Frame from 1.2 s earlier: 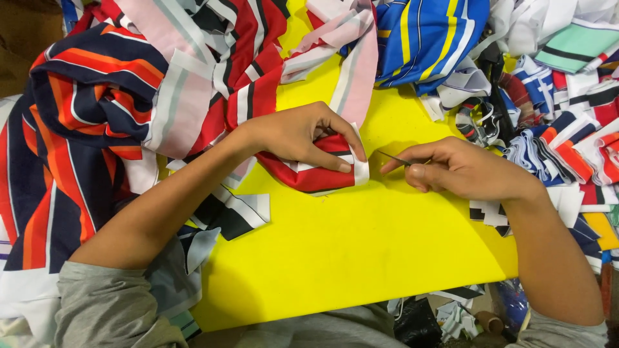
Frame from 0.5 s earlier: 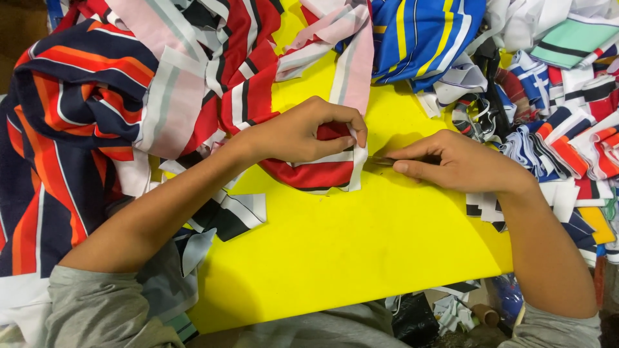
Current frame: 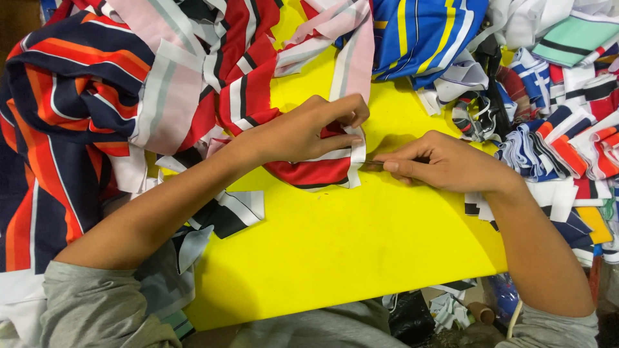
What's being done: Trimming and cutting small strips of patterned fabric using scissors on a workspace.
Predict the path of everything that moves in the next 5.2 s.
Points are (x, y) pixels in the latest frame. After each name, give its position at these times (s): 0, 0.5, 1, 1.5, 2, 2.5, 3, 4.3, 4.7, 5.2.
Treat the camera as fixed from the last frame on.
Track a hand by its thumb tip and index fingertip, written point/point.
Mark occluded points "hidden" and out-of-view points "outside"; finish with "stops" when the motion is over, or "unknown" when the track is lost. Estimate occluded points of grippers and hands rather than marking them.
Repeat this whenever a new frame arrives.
left hand: (358, 144)/(359, 131) (349, 171)/(359, 159) (357, 145)/(371, 128) (359, 148)/(368, 137) stops
right hand: (387, 167)/(400, 185) (391, 169)/(374, 176) (385, 169)/(364, 168) (383, 166)/(366, 171) (381, 170)/(367, 176) (378, 170)/(365, 178) (379, 172)/(367, 181) (376, 171)/(367, 183) stops

